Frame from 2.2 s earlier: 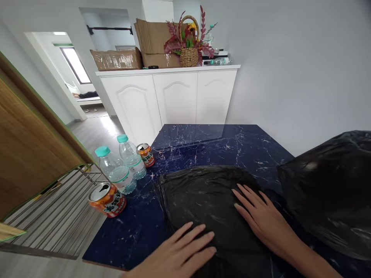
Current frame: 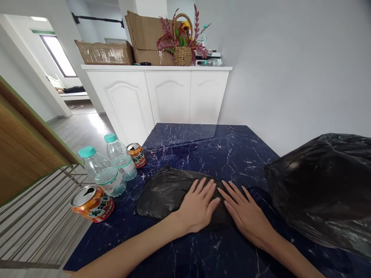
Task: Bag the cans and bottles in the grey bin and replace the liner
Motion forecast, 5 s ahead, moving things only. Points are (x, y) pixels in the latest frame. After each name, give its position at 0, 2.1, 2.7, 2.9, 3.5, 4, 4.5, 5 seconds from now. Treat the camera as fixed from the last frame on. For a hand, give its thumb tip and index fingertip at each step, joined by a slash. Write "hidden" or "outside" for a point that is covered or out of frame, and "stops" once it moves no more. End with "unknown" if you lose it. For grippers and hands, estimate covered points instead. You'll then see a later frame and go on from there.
spare black trash bag: (177, 195) (183, 237) (173, 234) (167, 234) (171, 223) (172, 225) (186, 219) (190, 209)
left hand: (218, 203)/(217, 185) outside/(205, 270) (155, 247)/(157, 257) (151, 223)/(156, 215) (176, 244)/(182, 211) (172, 250)/(178, 214) (180, 219)/(174, 205) (189, 200)/(186, 192)
right hand: (225, 206)/(217, 188) (180, 220)/(167, 203) (191, 247)/(187, 254) (182, 218)/(190, 230) (177, 233)/(165, 213) (180, 233)/(175, 206) (206, 183)/(202, 179) (207, 182)/(203, 181)

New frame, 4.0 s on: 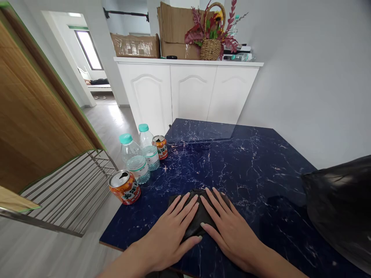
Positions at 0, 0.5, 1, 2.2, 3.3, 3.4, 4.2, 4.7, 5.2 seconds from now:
spare black trash bag: (197, 216) (215, 213) (243, 201) (303, 152) (297, 156) (303, 156) (295, 174) stops
left hand: (198, 240)/(204, 207) (203, 212)/(197, 198) (220, 195)/(215, 186) (291, 165)/(294, 151) (276, 174)/(289, 174) (279, 175)/(290, 174) (219, 206)/(224, 189) (192, 218)/(198, 197) (192, 215)/(197, 196)
right hand: (204, 226)/(199, 198) (232, 181)/(227, 177) (233, 180)/(228, 178) (223, 182)/(218, 176) (224, 186)/(217, 179) (224, 186)/(216, 179) (228, 190)/(222, 192) (246, 193)/(241, 187) (251, 171)/(257, 167)

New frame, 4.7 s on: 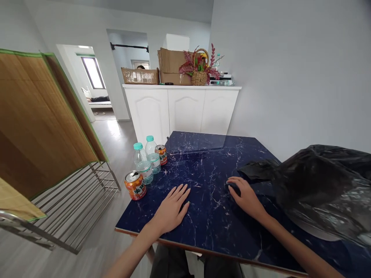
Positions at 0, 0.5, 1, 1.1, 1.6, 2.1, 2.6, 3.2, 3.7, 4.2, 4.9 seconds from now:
grey plastic bin: (322, 212) (322, 212) (322, 212) (322, 212) (322, 212) (332, 209) (270, 194) (240, 185) (244, 188) stops
black bin liner: (325, 189) (325, 189) (325, 189) (325, 189) (325, 189) (335, 189) (270, 180) (244, 176) (260, 179) stops
clear bottle with teal cap: (143, 164) (143, 164) (143, 164) (143, 164) (143, 164) (143, 164) (143, 164) (143, 164) (143, 164) (144, 164) (142, 154)
left hand: (189, 205)/(193, 189) (189, 203)/(193, 189) (189, 204)/(193, 189) (189, 204)/(193, 190) (188, 203)/(193, 190) (189, 203)/(192, 191) (189, 203)/(193, 190) (188, 211)/(194, 199) (152, 145)/(143, 136) (149, 146)/(137, 145) (150, 140)/(144, 141)
right hand: (230, 186)/(227, 182) (236, 171)/(242, 168) (239, 170)/(247, 168) (240, 170)/(248, 167) (282, 212)/(278, 195) outside (299, 187)/(309, 178) (266, 199)/(290, 174) (263, 215)/(263, 203) stops

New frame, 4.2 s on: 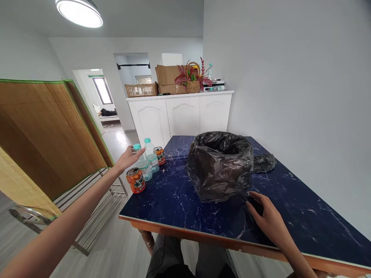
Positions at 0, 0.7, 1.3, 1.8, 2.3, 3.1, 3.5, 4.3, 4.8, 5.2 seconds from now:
clear bottle with teal cap: (143, 164) (139, 153) (208, 125) (200, 141) (203, 145) (203, 145) hidden hidden hidden hidden
clear bottle with teal cap: (151, 156) (151, 156) (151, 156) (151, 156) (151, 156) (192, 90) (223, 137) hidden hidden hidden
orange soda can: (136, 181) (136, 181) (136, 181) (136, 181) (136, 181) (136, 181) (136, 181) (132, 185) (198, 129) (214, 150)
left hand: (145, 148)/(137, 148) (143, 141)/(139, 143) (198, 98)/(193, 99) (210, 141)/(207, 139) (159, 132)/(157, 128) (190, 85)/(180, 72) (225, 130)/(224, 126) (138, 182)/(138, 169) (200, 132)/(194, 113) (175, 134)/(173, 130)

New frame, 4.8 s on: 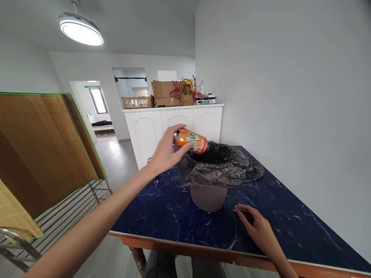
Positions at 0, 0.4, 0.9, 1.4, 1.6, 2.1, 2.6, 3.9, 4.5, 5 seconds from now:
grey plastic bin: (209, 188) (209, 188) (209, 188) (209, 188) (209, 188) (210, 187) (205, 199) (194, 207) stops
black bin liner: (212, 165) (212, 165) (212, 165) (212, 165) (212, 165) (216, 169) (209, 181) (199, 195) (204, 163) (205, 180)
orange soda can: (191, 141) (206, 160) (206, 160) (206, 160) hidden hidden hidden hidden hidden hidden
orange soda can: (159, 168) (159, 168) (158, 169) (187, 138) (205, 174) (205, 174) (205, 174) (205, 174) (205, 174) hidden
left hand: (191, 145)/(185, 128) (169, 146)/(168, 141) (165, 166)/(163, 161) (180, 128)/(181, 125) (201, 141)/(204, 134) (203, 168)/(202, 165) (212, 184)/(205, 182) (172, 156)/(174, 159) (149, 145)/(139, 150) (170, 214)/(169, 186)
right hand: (238, 212)/(235, 207) (239, 212)/(235, 208) (238, 211)/(234, 208) (238, 210)/(235, 208) (239, 210)/(235, 208) (240, 210)/(235, 207) (239, 209)/(235, 208) (241, 170)/(233, 171) (270, 155)/(282, 148) (242, 225)/(236, 198)

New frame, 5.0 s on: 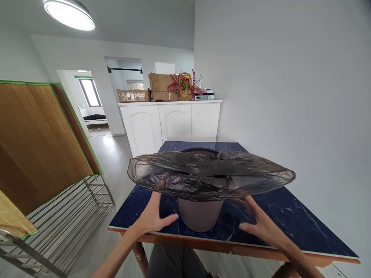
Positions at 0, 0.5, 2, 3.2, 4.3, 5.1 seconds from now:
black bin liner: (206, 175) (206, 164) (199, 163) (208, 161) (199, 164) (198, 170)
left hand: (173, 208)/(170, 181) (184, 149)/(194, 150) (183, 129)/(184, 144) (196, 154)/(188, 158) (196, 141)/(199, 146) (186, 137)/(187, 142)
right hand: (242, 217)/(236, 191) (231, 158)/(220, 151) (191, 137)/(191, 141) (191, 128)/(196, 145) (214, 148)/(196, 153) (209, 167)/(214, 167)

